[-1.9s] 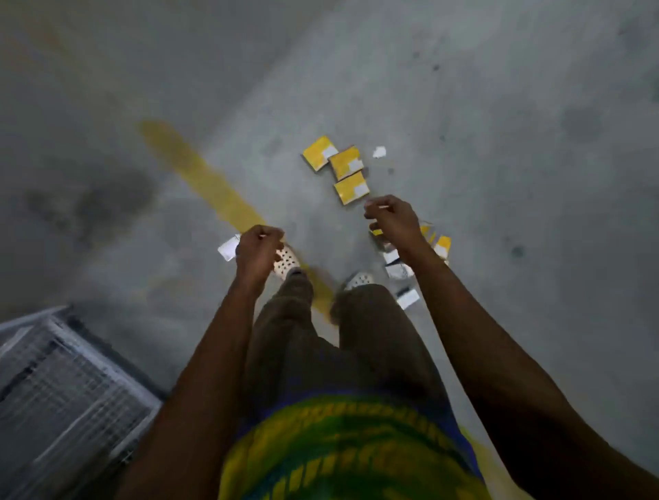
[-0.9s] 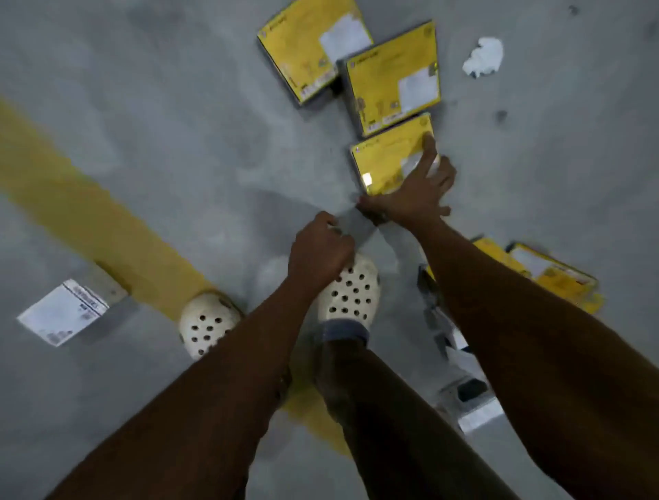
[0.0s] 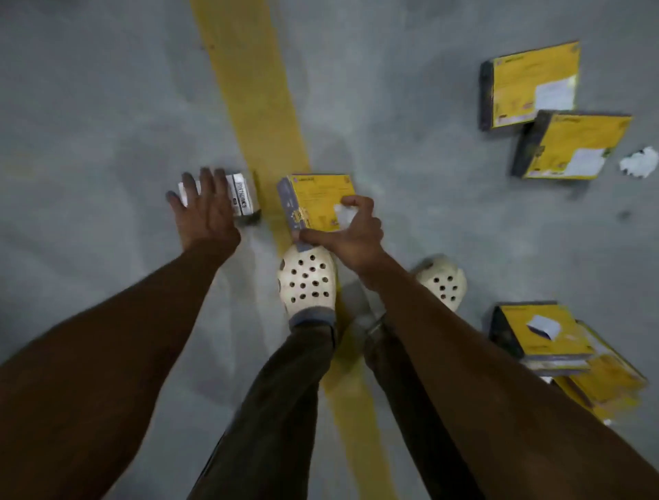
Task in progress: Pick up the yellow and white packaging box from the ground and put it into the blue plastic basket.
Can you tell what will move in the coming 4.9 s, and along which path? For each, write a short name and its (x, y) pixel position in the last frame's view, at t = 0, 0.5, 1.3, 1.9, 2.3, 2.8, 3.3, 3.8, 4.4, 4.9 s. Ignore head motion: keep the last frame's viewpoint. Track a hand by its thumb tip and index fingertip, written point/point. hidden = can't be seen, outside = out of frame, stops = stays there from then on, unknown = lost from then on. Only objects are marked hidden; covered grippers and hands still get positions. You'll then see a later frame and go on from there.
flat yellow charger box: (318, 204) (250, 343) hidden hidden hidden hidden hidden hidden hidden hidden
white Halley charger box: (224, 196) (40, 276) hidden hidden hidden hidden hidden hidden hidden hidden
left hand: (232, 227)/(210, 173) outside/(14, 272) unknown
right hand: (299, 234)/(344, 201) outside/(262, 373) unknown

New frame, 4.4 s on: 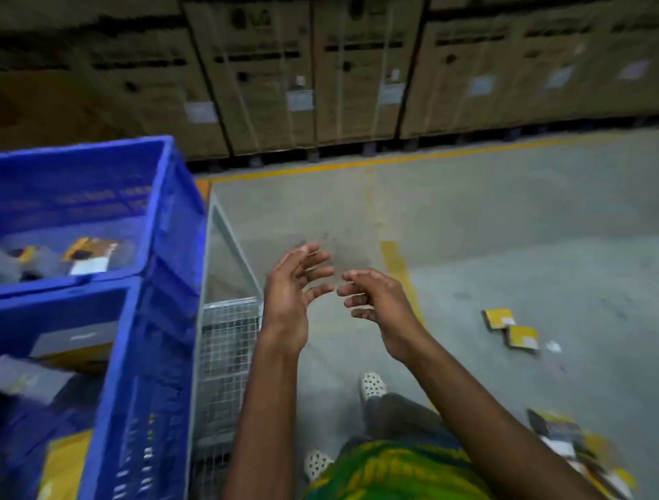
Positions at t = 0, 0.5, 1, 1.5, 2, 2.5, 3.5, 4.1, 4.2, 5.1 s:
flat yellow charger box: (552, 421) (552, 421) (552, 421) (552, 421) (552, 421) (557, 427) (655, 297) (543, 256) (500, 264) outside
white Halley charger box: hidden (565, 472) (565, 472) (565, 472) (565, 472) (567, 473) outside (586, 241) (547, 237) (150, 220)
left hand: (306, 253)/(319, 248) (517, 314)/(522, 313) outside outside (578, 417)/(600, 414) (546, 427)/(587, 432) outside/(637, 274) (602, 286)/(568, 234) (554, 295)/(536, 244) (108, 343)/outside
right hand: (352, 275)/(342, 279) (549, 327)/(540, 329) outside outside (597, 446)/(599, 458) (568, 461)/(574, 486) outside (608, 251)/(588, 254) (563, 253)/(558, 245) (181, 251)/(193, 207)

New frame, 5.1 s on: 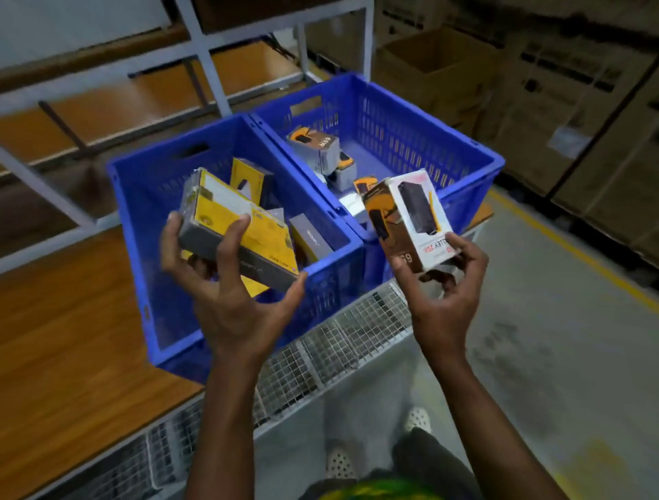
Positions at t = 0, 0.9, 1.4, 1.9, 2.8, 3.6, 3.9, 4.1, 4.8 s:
flat yellow charger box: (239, 231) (242, 192) (253, 219) hidden hidden hidden hidden hidden hidden
white Halley charger box: (410, 222) (351, 159) (386, 151) stops
left hand: (303, 271)/(249, 227) (334, 194)/(319, 161) (470, 350)/(491, 326) outside outside outside outside outside outside
right hand: (401, 262)/(447, 241) (373, 155)/(393, 138) (480, 367)/(507, 360) outside outside outside outside outside outside

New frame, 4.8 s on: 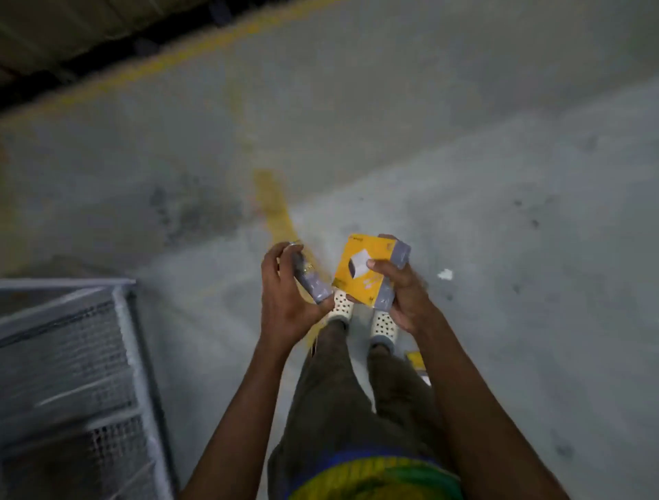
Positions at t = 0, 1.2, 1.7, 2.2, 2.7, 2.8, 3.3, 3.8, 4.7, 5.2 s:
flat yellow charger box: (309, 275) outside outside outside hidden hidden hidden hidden hidden hidden
flat yellow charger box: (370, 270) outside outside outside outside stops

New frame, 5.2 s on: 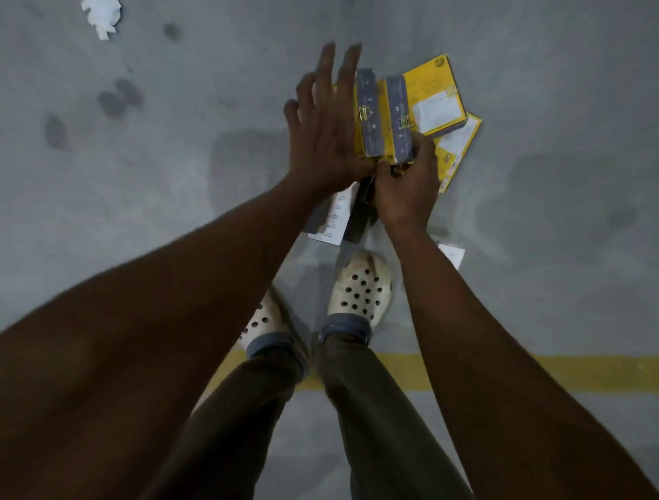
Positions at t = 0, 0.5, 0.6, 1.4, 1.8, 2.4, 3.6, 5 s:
flat yellow charger box: (358, 113) (208, 68) hidden hidden hidden hidden hidden hidden
flat yellow charger box: (395, 120) (539, 47) hidden hidden hidden hidden hidden hidden
left hand: (407, 151)/(348, 61) (315, 150)/outside unknown
right hand: (378, 165)/(408, 139) (529, 168)/(580, 131) outside unknown

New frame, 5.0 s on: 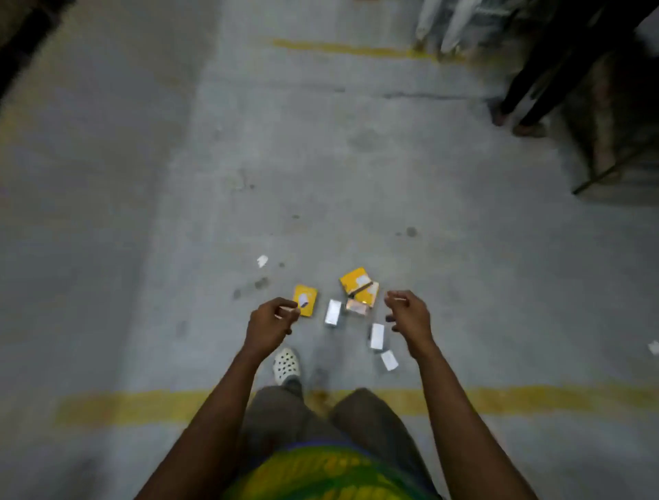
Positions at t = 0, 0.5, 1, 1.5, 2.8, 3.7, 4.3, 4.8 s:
flat yellow charger box: (304, 301) (304, 301) (307, 298) (303, 296) outside hidden hidden hidden
white Halley charger box: (334, 312) (334, 312) (334, 309) (340, 304) outside hidden hidden hidden
left hand: (297, 313)/(297, 312) (334, 319)/(331, 319) (318, 311)/(293, 302) (300, 286)/(290, 303) outside unknown
right hand: (385, 301)/(386, 299) (379, 327)/(382, 324) (321, 314)/(338, 313) (341, 305)/(345, 310) outside/(54, 489) unknown

